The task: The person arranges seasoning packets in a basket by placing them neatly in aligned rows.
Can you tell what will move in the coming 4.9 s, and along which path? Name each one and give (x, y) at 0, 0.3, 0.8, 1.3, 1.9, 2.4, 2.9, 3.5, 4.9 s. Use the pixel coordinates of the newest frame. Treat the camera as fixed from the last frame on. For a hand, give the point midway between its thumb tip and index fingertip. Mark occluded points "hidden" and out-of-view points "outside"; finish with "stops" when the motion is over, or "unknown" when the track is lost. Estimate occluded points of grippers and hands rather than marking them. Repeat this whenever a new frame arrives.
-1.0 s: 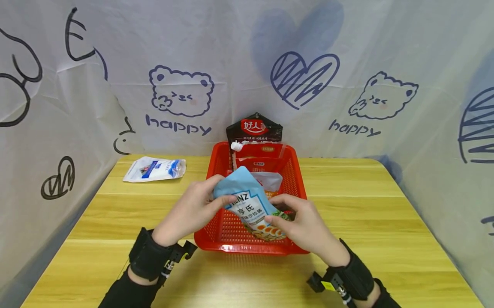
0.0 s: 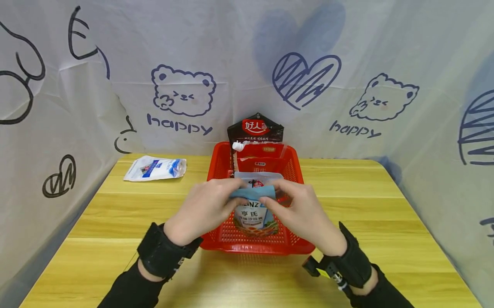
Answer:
left hand: (247, 195) (246, 193) (241, 194) (245, 196) (228, 202) (223, 242) (222, 243) (205, 198) (171, 169)
right hand: (258, 194) (261, 198) (267, 192) (260, 192) (259, 189) (258, 190) (283, 184) (296, 198) (298, 200)

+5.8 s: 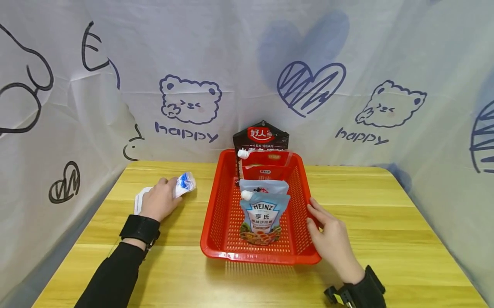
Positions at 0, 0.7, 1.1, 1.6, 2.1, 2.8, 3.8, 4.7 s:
white and blue salt packet: (166, 192) (180, 184) (190, 186) (206, 196) (220, 205) (222, 208) (240, 215) (245, 214)
left hand: (181, 186) (187, 183) (196, 186) (218, 198) (236, 208) (240, 210) (232, 194) (238, 201)
right hand: (304, 207) (302, 207) (306, 199) (292, 189) (260, 193) (252, 200) (272, 204) (262, 208)

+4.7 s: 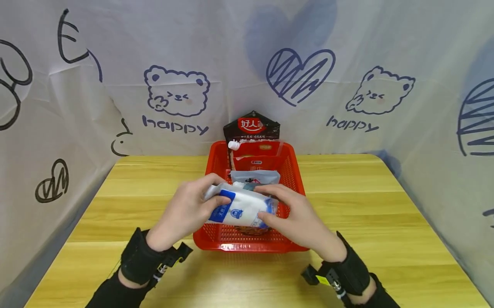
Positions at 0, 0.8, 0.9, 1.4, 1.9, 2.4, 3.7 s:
white and blue salt packet: (235, 206) (239, 207) (239, 207) (240, 203) (242, 200) (247, 204) (253, 218)
left hand: (229, 194) (238, 192) (235, 189) (223, 191) (226, 190) (234, 192) (208, 193)
right hand: (253, 200) (250, 205) (251, 206) (256, 203) (257, 202) (266, 184) (259, 199)

